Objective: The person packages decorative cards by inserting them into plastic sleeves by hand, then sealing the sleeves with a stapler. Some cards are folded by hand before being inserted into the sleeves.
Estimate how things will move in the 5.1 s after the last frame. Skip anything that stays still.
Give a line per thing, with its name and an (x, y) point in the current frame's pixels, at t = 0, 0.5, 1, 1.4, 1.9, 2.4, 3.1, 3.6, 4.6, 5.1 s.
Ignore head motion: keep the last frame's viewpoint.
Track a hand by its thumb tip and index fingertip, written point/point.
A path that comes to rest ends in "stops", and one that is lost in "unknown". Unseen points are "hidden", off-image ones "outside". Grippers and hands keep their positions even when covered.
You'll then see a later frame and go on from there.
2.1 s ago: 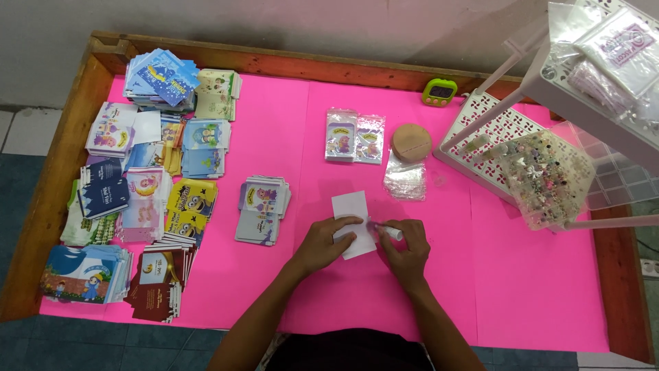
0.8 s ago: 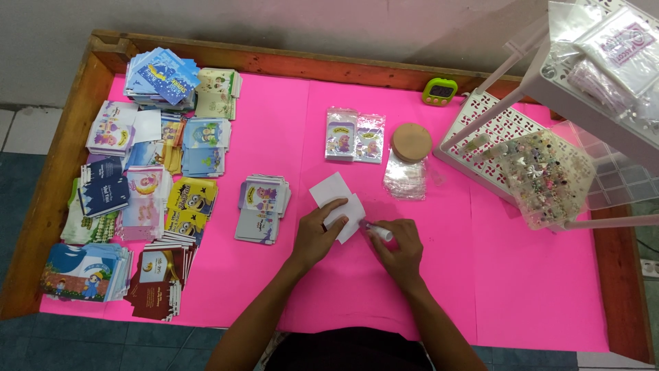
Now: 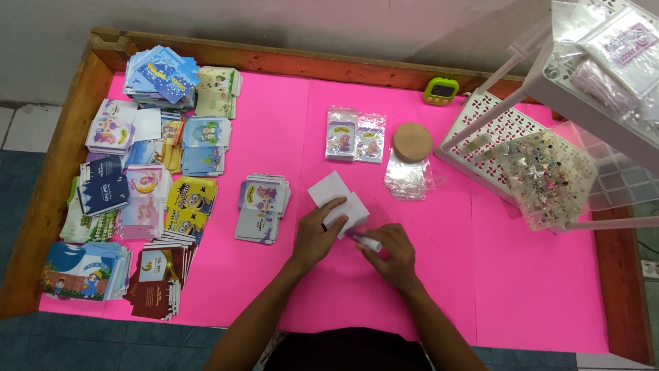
printed paper envelope card with white back: (338, 203) (349, 217) (351, 220) (344, 211) (341, 208) (343, 208) (349, 217) (356, 225) stops
glue stick with purple tip: (367, 241) (389, 231) (389, 228) (382, 236) (370, 241) (363, 247) (392, 232) (390, 227) (452, 205) (446, 202)
left hand: (346, 216)/(346, 199) (353, 227)/(359, 210) (353, 231)/(360, 214) (349, 222)/(353, 205) (348, 219)/(351, 202) (349, 221)/(351, 203) (354, 228)/(359, 210) (358, 236)/(366, 219) (354, 227)/(354, 208) (356, 267)/(361, 227)
right hand: (358, 243)/(363, 233) (381, 226)/(386, 225) (382, 225)/(387, 223) (373, 232)/(377, 230) (358, 243)/(365, 233) (356, 249)/(360, 239) (386, 227)/(389, 226) (383, 226)/(389, 222) (434, 204)/(451, 199) (438, 218)/(466, 211)

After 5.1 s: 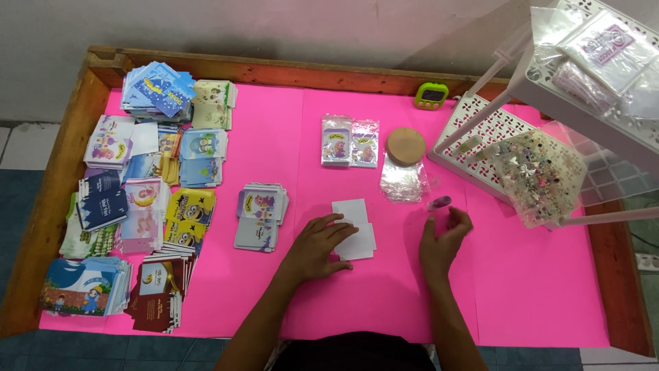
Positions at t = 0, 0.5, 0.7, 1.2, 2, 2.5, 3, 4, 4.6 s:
left hand: (353, 270)/(356, 230) (346, 246)/(341, 246) (348, 249)/(344, 248) (344, 249)/(347, 247) (342, 251)/(346, 242) stops
right hand: (431, 219)/(458, 210) (357, 252)/(358, 245) (361, 250)/(362, 247) (358, 251)/(360, 248) (357, 256)/(362, 264) (377, 252)/(384, 262) (351, 254)/(358, 263) (355, 252)/(362, 262) (380, 250)/(386, 260)

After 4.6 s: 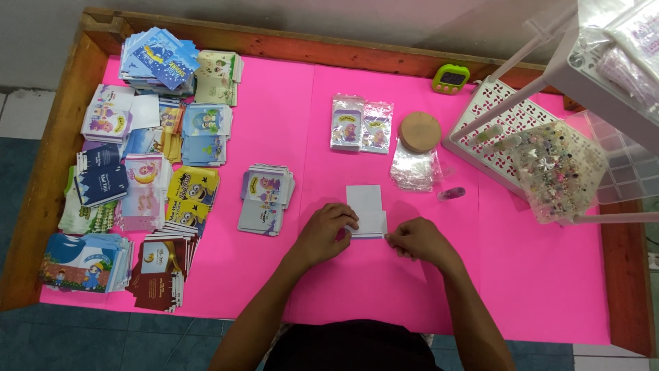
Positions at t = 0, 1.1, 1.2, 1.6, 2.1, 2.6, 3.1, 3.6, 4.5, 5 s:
printed paper envelope card with white back: (364, 211) (365, 212) (365, 212) (363, 212) (365, 212) (366, 213) (365, 212) (358, 215) (348, 226) (348, 227)
left hand: (348, 235)/(354, 230) (352, 238)/(356, 238) (351, 240)/(354, 240) (353, 243)/(352, 244) (351, 242)/(351, 243) (352, 243)/(351, 243) (351, 241)/(352, 243) (359, 252)/(356, 246) (364, 233)/(361, 215) (365, 236)/(359, 214)
right hand: (391, 240)/(396, 250) (391, 236)/(397, 247) (381, 237)/(387, 248) (368, 243)/(375, 252) (376, 240)/(382, 249) (382, 241)/(388, 250) (362, 240)/(368, 250) (396, 226)/(401, 234) (369, 230)/(369, 216) (360, 209)/(366, 220)

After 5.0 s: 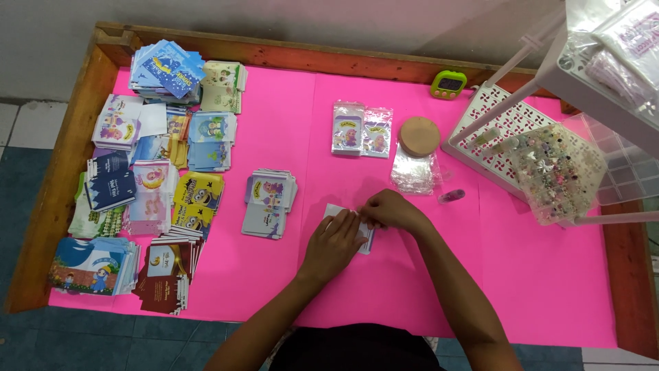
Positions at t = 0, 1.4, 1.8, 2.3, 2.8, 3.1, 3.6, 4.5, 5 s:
right hand: (362, 211)/(367, 222) (364, 214)/(371, 221) (381, 221)/(386, 229) (364, 214)/(371, 221) (381, 215)/(386, 225) (359, 212)/(364, 221) (384, 218)/(390, 226) (380, 218)/(386, 227) (373, 218)/(378, 227)

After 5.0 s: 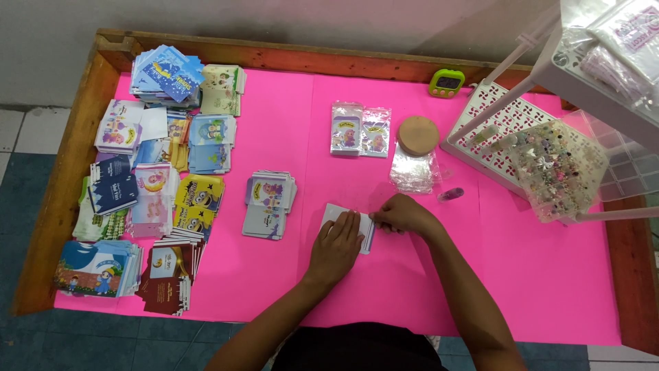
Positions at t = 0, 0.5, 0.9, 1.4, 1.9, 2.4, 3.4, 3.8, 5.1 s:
printed paper envelope card with white back: (348, 228) (348, 228) (349, 228) (350, 227) (357, 223) (358, 225) (359, 237) stops
left hand: (364, 234)/(359, 215) (364, 234)/(358, 217) (363, 234)/(365, 216) (362, 234)/(366, 217) (361, 238)/(373, 225) (351, 236)/(345, 207) (351, 246)/(349, 237) stops
right hand: (375, 219)/(380, 228) (364, 212)/(370, 222) (380, 220)/(386, 230) (371, 216)/(378, 227) (391, 213)/(397, 223) (371, 222)/(372, 200) (367, 230)/(367, 225) (353, 227)/(360, 232) (370, 226)/(377, 233)

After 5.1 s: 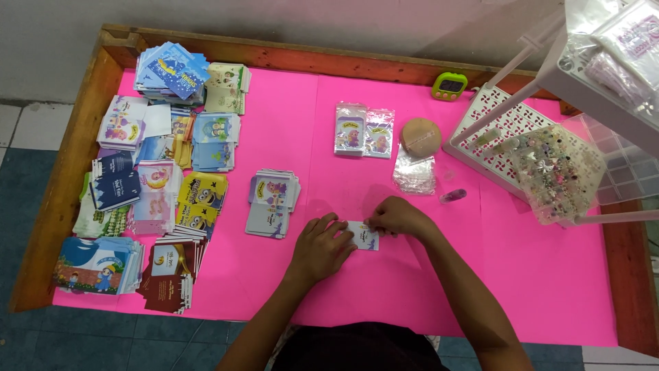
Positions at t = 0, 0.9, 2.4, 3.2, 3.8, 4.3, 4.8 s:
printed paper envelope card with white back: (359, 235) (361, 235) (364, 231) (364, 232) (364, 229) (367, 230) (368, 221)
left hand: (352, 245)/(349, 235) (357, 241)/(357, 222) (350, 235)/(351, 226) (354, 239)/(351, 229) (357, 242)/(351, 229) (359, 241)/(357, 226) (372, 246)/(364, 228)
right hand: (370, 224)/(376, 231) (374, 243)/(375, 223) (356, 223)/(364, 228) (362, 222)/(369, 228) (377, 236)/(382, 244) (389, 242)/(395, 249) (389, 227)/(392, 220)

